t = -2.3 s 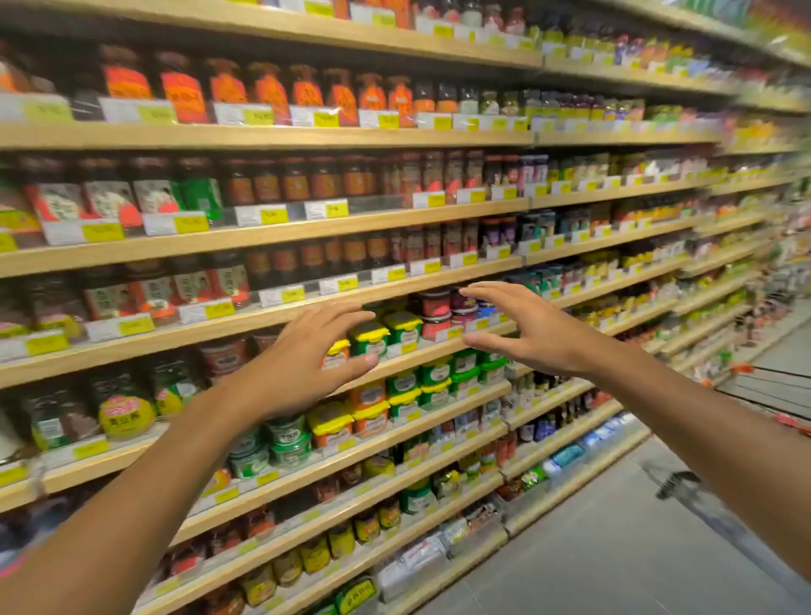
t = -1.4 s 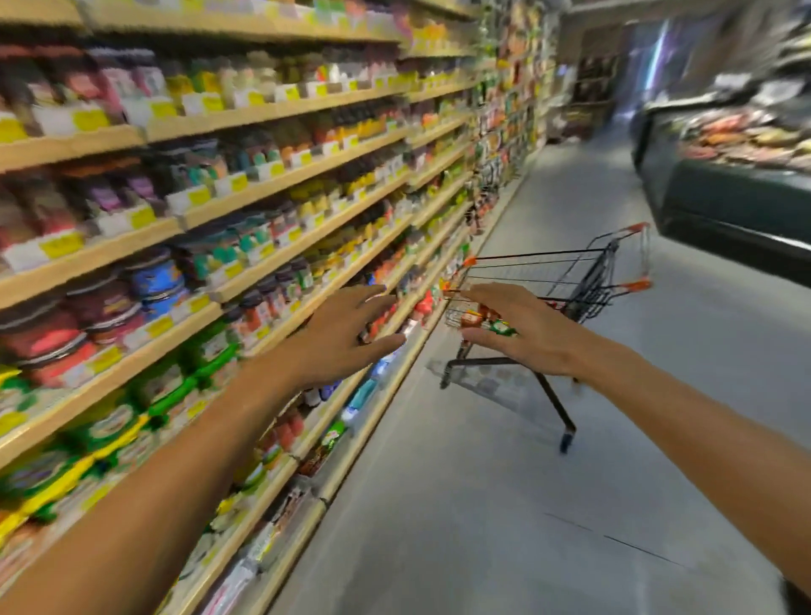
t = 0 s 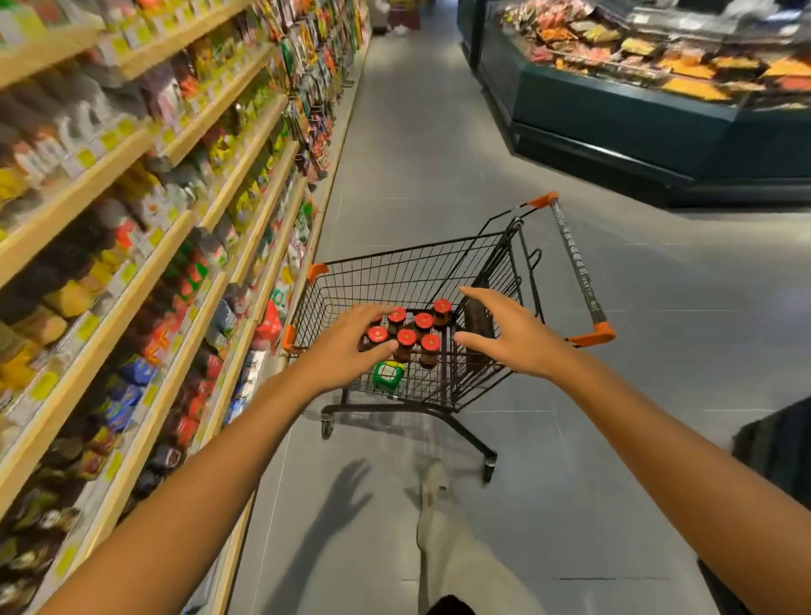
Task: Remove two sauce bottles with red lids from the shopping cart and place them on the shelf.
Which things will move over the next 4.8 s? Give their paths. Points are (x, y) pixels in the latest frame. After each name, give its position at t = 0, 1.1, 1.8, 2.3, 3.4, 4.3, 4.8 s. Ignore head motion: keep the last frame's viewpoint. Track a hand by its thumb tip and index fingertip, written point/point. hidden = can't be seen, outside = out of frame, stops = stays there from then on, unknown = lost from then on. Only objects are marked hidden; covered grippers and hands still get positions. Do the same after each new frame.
red-lidded sauce jar: (431, 349) (431, 349) (429, 347) (435, 335) (366, 116) hidden hidden
red-lidded sauce jar: (405, 344) (405, 344) (405, 344) (408, 338) (301, 120) hidden hidden
left hand: (396, 343)/(395, 308) (408, 330)/(405, 310) (406, 354)/(406, 321) (414, 346)/(408, 329) (321, 136)/(288, 95) unknown
right hand: (456, 334)/(463, 283) (430, 331)/(443, 316) (419, 355)/(431, 336) (426, 342)/(435, 326) (357, 128)/(363, 95) unknown

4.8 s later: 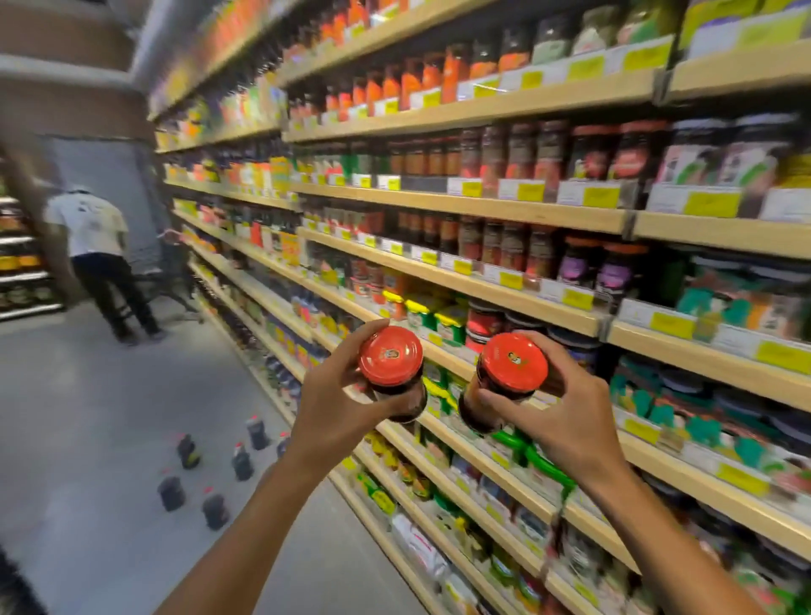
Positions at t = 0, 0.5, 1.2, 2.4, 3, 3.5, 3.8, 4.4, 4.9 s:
red-lidded sauce jar: (503, 379) (402, 332) (322, 289) (347, 207) (349, 143) (372, 154) (379, 153) stops
red-lidded sauce jar: (394, 372) (317, 342) (264, 287) (319, 206) (313, 167) (309, 166) (318, 162) (323, 153) (342, 152)
left hand: (419, 398)/(388, 321) (338, 364)/(308, 307) (276, 307)/(267, 266) (321, 216)/(322, 190) (314, 178)/(309, 149) (311, 179)/(305, 148) (320, 175)/(312, 143) (324, 163)/(316, 135) (344, 160)/(335, 136)
right hand: (481, 405)/(510, 337) (389, 354)/(407, 299) (309, 300)/(337, 269) (342, 218)/(362, 193) (346, 153)/(365, 127) (367, 159)/(391, 146) (377, 147)/(396, 156) (377, 154)/(412, 158) (379, 161)/(415, 148)

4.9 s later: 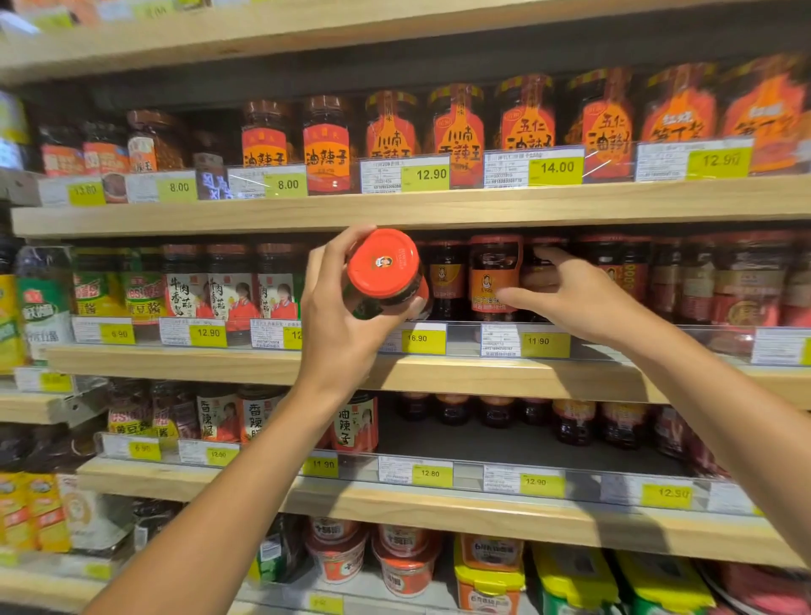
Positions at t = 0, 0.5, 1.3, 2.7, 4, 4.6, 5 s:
red-lidded sauce jar: (389, 275) (417, 275) (418, 277) hidden hidden hidden hidden
left hand: (423, 298)/(371, 231) (447, 273)/(370, 237) (401, 284)/(391, 287) outside unknown
right hand: (496, 291)/(537, 258) (536, 314)/(552, 259) (537, 324)/(547, 274) unknown

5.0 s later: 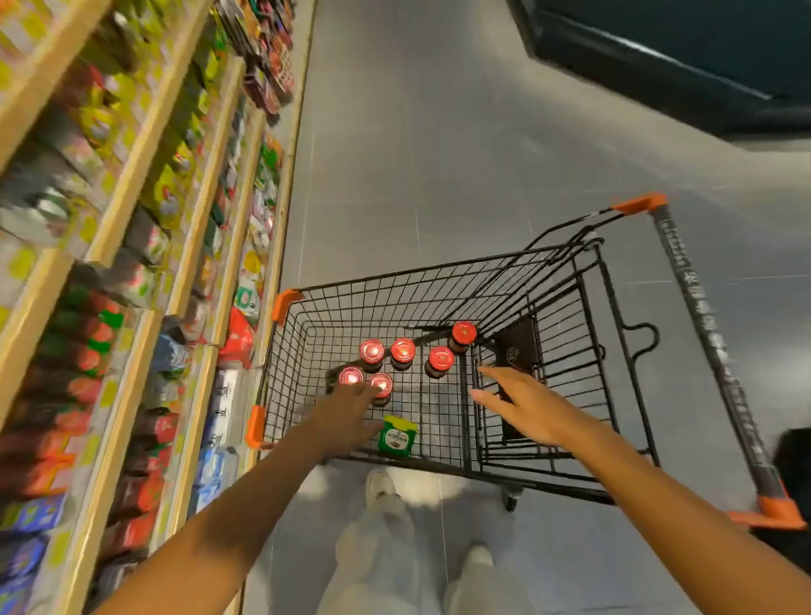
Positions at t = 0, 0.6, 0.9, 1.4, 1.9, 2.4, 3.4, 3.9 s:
red-lidded sauce jar: (380, 388) (380, 388) (380, 388) (390, 390) (396, 370) (385, 344) (258, 203) outside
red-lidded sauce jar: (440, 361) (440, 361) (440, 361) (440, 361) (439, 361) (437, 358) (448, 214) (306, 350)
left hand: (387, 423)/(378, 387) (380, 421)/(389, 388) (377, 408)/(394, 371) (385, 401)/(394, 371) (406, 388)/(395, 352) (398, 352)/(377, 333) (276, 206)/(216, 147) outside
right hand: (472, 393)/(479, 366) (449, 378)/(457, 367) (445, 385)/(449, 379) (443, 384)/(455, 354) (429, 379)/(442, 349) (423, 369)/(436, 348) (424, 222)/(463, 169) (274, 403)/(290, 280)

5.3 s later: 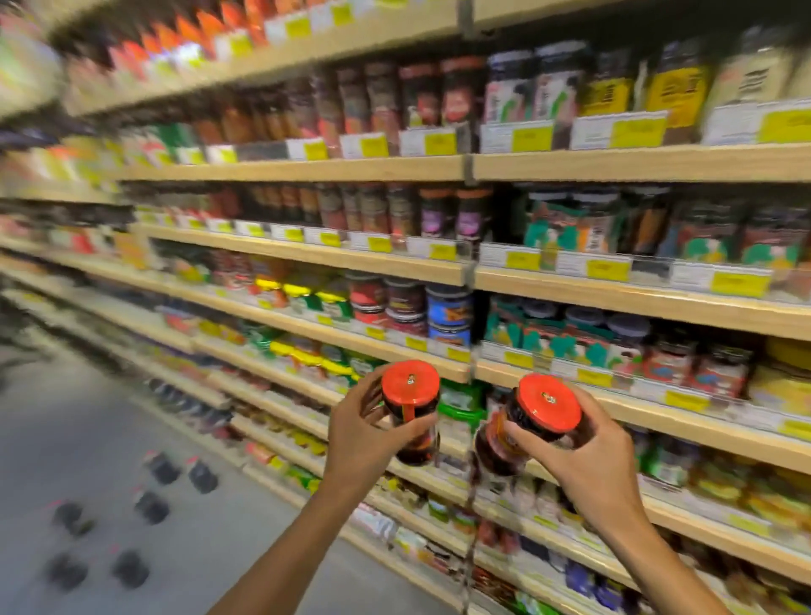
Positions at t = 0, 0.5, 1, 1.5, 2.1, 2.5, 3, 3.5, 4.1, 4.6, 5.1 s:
red-lidded sauce jar: (412, 410) (193, 420) (204, 346) (202, 269) (183, 199) (169, 173) (161, 166) (168, 172) (173, 170) (174, 108) (205, 108)
red-lidded sauce jar: (527, 422) (304, 391) (274, 336) (254, 270) (198, 200) (188, 115) (236, 111) (263, 115) (285, 117) (272, 117) (272, 117)
left hand: (433, 419)/(400, 366) (204, 425)/(163, 380) (208, 350)/(182, 313) (202, 270)/(186, 239) (164, 199)/(165, 174) (147, 179)/(142, 145) (138, 170)/(137, 134) (143, 172)/(145, 139) (156, 176)/(148, 139) (160, 116)/(139, 87) (196, 115)/(170, 90)
right hand: (510, 438)/(542, 380) (284, 408)/(312, 353) (258, 344)/(285, 304) (240, 278)/(263, 247) (184, 206)/(209, 177) (172, 124)/(195, 88) (221, 124)/(245, 91) (245, 107)/(276, 122) (268, 109)/(303, 92) (227, 125)/(249, 90) (228, 133)/(242, 99)

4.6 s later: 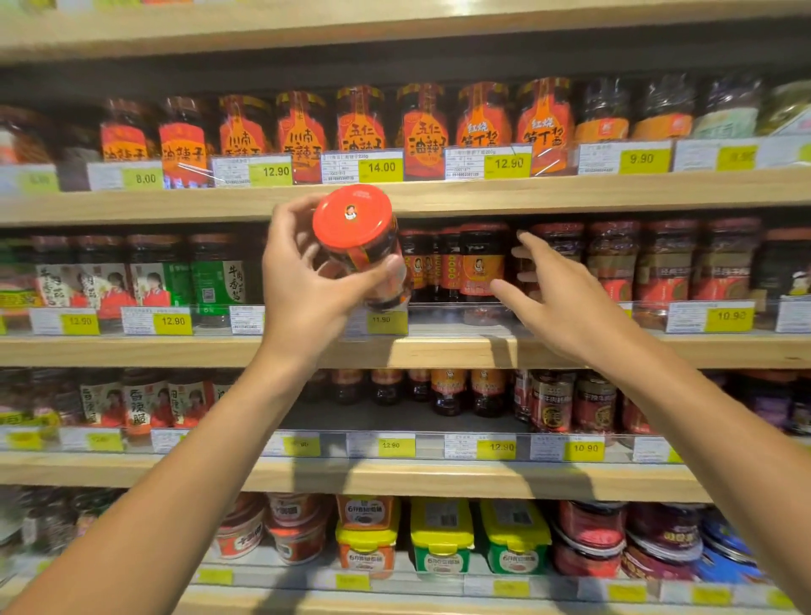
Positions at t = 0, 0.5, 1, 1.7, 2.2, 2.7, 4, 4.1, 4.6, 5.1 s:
red-lidded sauce jar: (364, 245) (399, 247) (412, 265) (416, 267) (416, 267) (416, 267) hidden hidden hidden hidden
left hand: (399, 264)/(333, 203) (435, 262)/(371, 216) (445, 262)/(388, 241) (435, 286)/(380, 248) (434, 436)/(439, 383) outside/(614, 546) unknown
right hand: (492, 281)/(520, 230) (529, 298)/(541, 244) (530, 307)/(537, 260) (540, 309)/(541, 270) (546, 411)/(544, 364) outside/(705, 557) unknown

